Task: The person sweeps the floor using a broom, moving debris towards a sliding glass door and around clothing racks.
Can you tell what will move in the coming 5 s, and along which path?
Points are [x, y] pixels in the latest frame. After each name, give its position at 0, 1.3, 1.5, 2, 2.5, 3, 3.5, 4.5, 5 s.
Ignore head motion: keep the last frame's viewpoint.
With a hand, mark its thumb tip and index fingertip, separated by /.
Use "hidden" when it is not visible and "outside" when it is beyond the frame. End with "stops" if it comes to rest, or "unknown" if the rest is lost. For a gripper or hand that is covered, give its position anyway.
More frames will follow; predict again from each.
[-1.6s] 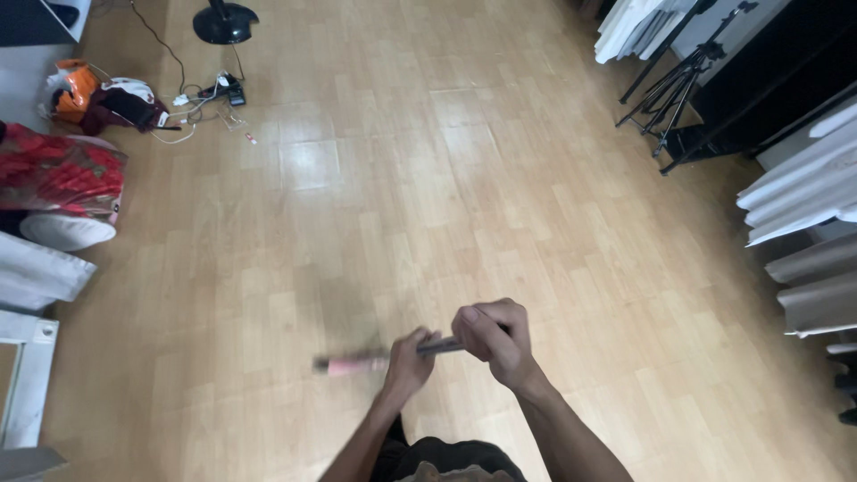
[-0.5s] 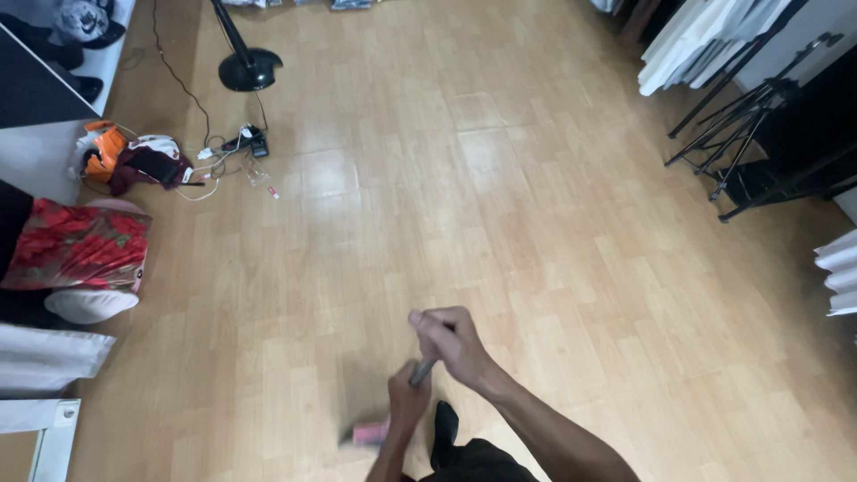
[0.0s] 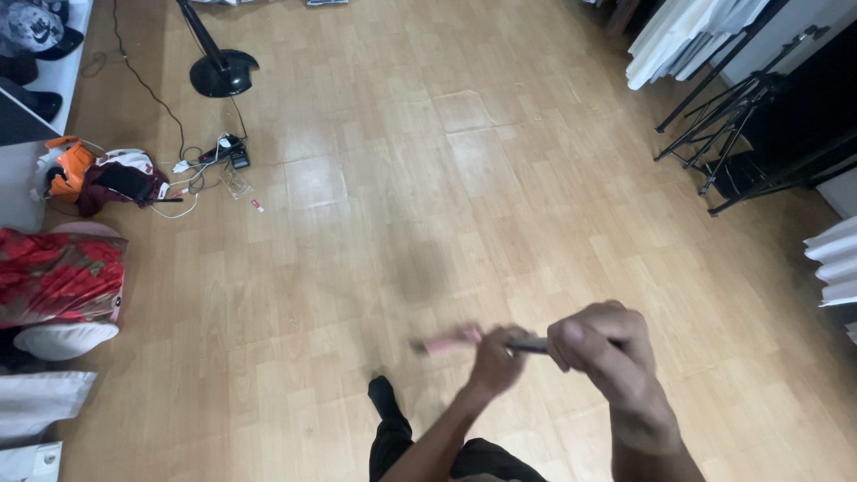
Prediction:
pink broom with metal handle: [520, 345] [285, 228] [294, 178] [336, 230] [306, 129] [319, 167] [359, 78] [328, 4] [322, 50]
left hand: [530, 337]/[534, 341] [349, 244]/[347, 247] [351, 200]/[348, 205] [355, 251]/[353, 263] [333, 158]/[331, 163] [345, 196]/[342, 203] [396, 118]/[398, 120] [350, 47]/[347, 49] [340, 87]/[344, 89]
right hand: [568, 326]/[587, 370] [274, 170]/[299, 203] [297, 131]/[318, 165] [308, 145]/[327, 168] [309, 23]/[329, 68] [294, 85]/[307, 107] [335, 3]/[357, 37] outside outside

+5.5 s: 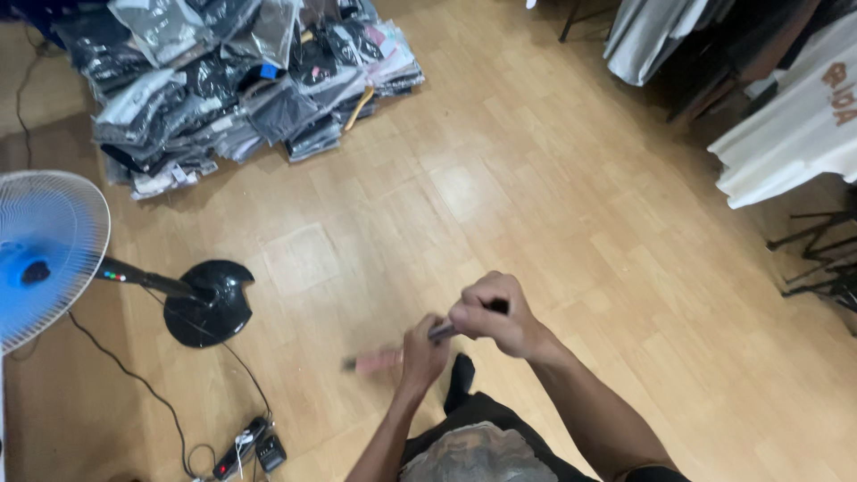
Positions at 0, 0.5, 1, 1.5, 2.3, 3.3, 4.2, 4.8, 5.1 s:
pink broom with metal handle: [438, 333] [456, 345] [432, 405] [498, 312] [453, 312] [488, 245] [503, 243] [464, 257] [506, 201]
left hand: [445, 325]/[442, 329] [496, 327]/[492, 325] [460, 356]/[454, 356] [512, 304]/[509, 303] [458, 309]/[458, 307] [540, 270]/[540, 271] [517, 254]/[519, 251] [476, 269]/[474, 268] [518, 216]/[519, 214]
right hand: [456, 307]/[490, 327] [503, 347]/[522, 364] [517, 272]/[535, 295] [513, 327]/[535, 346] [471, 275]/[486, 304] [536, 249]/[541, 270] [535, 214]/[536, 242] [515, 190]/[519, 213] [529, 174]/[531, 195]

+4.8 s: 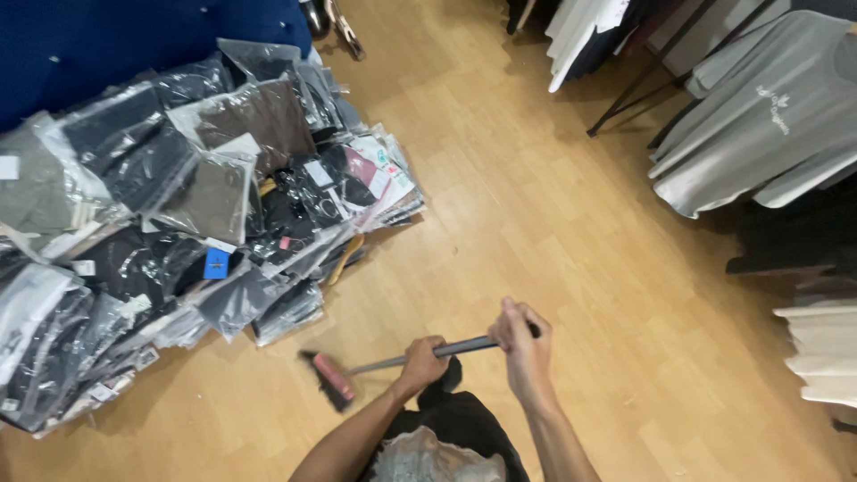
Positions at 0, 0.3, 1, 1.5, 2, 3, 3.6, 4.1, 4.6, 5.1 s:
pink broom with metal handle: [442, 351] [499, 297] [559, 329] [582, 338] [567, 268] [637, 285] [679, 371] outside outside outside
left hand: [454, 350]/[453, 348] [509, 299]/[511, 297] [553, 339]/[550, 339] [594, 360]/[582, 367] [569, 278]/[568, 276] [618, 310]/[621, 313] [653, 386]/[653, 386] outside outside outside
right hand: [513, 300]/[514, 329] [534, 297]/[532, 320] [602, 328]/[615, 362] [594, 266]/[618, 296] [650, 310]/[644, 338] [732, 267]/[725, 305] [741, 375]/[735, 407] outside outside outside

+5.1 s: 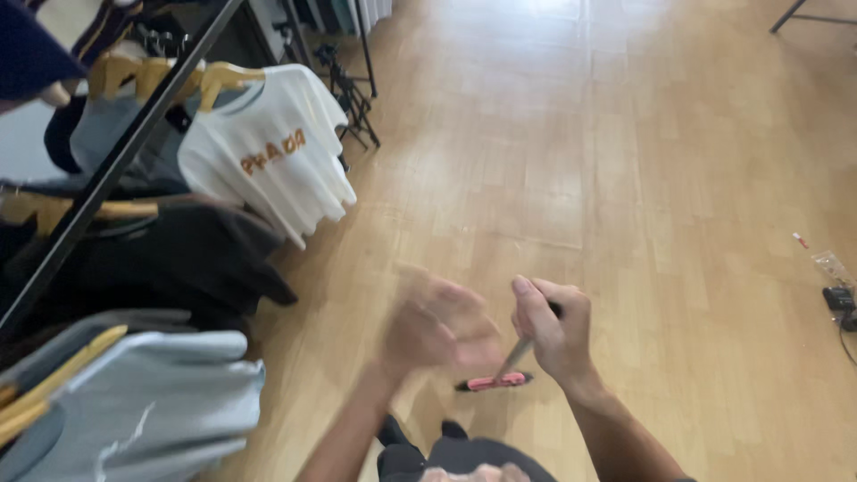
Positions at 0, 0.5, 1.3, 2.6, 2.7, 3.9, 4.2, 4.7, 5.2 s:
pink broom with metal handle: [517, 352] [516, 342] [506, 302] [574, 306] [570, 333] [561, 323] [563, 274] [559, 297] [524, 215]
left hand: [494, 353]/[414, 295] [522, 349]/[512, 361] [504, 309]/[500, 308] [577, 332]/[577, 331] [572, 360]/[566, 361] [545, 338]/[552, 334] [569, 286]/[560, 285] [553, 325]/[558, 320] [519, 246]/[522, 246]
right hand: [520, 281]/[524, 325] [531, 266]/[543, 302] [533, 239]/[538, 270] [630, 244]/[627, 283] [591, 251]/[592, 283] [595, 317]/[583, 333] [643, 300]/[622, 332] [593, 276]/[581, 296] [577, 171]/[567, 200]

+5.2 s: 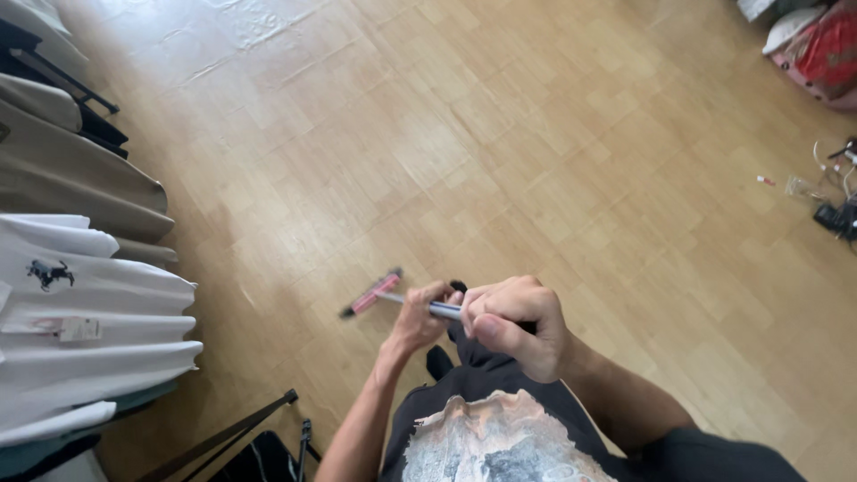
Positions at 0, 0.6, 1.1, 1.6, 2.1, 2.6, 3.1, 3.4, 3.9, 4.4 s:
pink broom with metal handle: [439, 309] [332, 241] [301, 216] [304, 162] [376, 207] [446, 173] [472, 144] [530, 178] [576, 132] [578, 165]
left hand: [448, 303]/[450, 300] [356, 235]/[356, 235] [360, 257]/[350, 241] [328, 181]/[331, 177] [386, 260]/[387, 256] [464, 206]/[463, 200] [499, 195]/[508, 193] [543, 217]/[541, 218] [591, 172]/[595, 173] [573, 219]/[575, 219]
right hand: [488, 313]/[494, 343] [293, 268]/[328, 278] [243, 182]/[278, 205] [270, 152]/[314, 170] [353, 153]/[368, 184] [467, 91]/[479, 136] [470, 117]/[468, 162] [574, 95]/[563, 142] [581, 91]/[567, 127] [629, 71]/[610, 102]

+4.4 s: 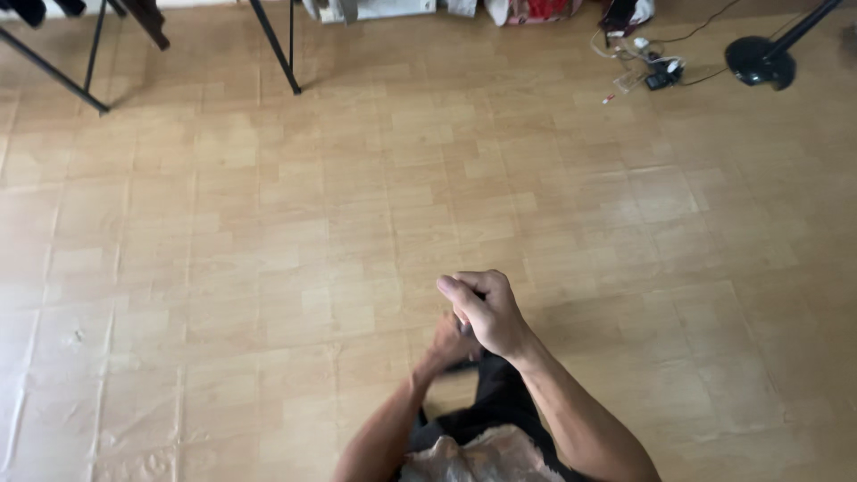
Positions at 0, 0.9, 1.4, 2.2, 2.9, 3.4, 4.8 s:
pink broom with metal handle: [465, 328] [467, 269] [381, 228] [339, 147] [310, 96] [314, 142] [333, 7]
left hand: [483, 326]/[482, 322] [479, 276]/[470, 269] [387, 234]/[384, 227] [363, 157]/[361, 153] [323, 111]/[334, 112] [325, 181]/[322, 176] [347, 39]/[349, 37]
right hand: [445, 289]/[466, 320] [487, 226]/[506, 255] [404, 179]/[427, 206] [337, 98]/[360, 137] [262, 79]/[291, 104] [300, 36]/[309, 51] outside

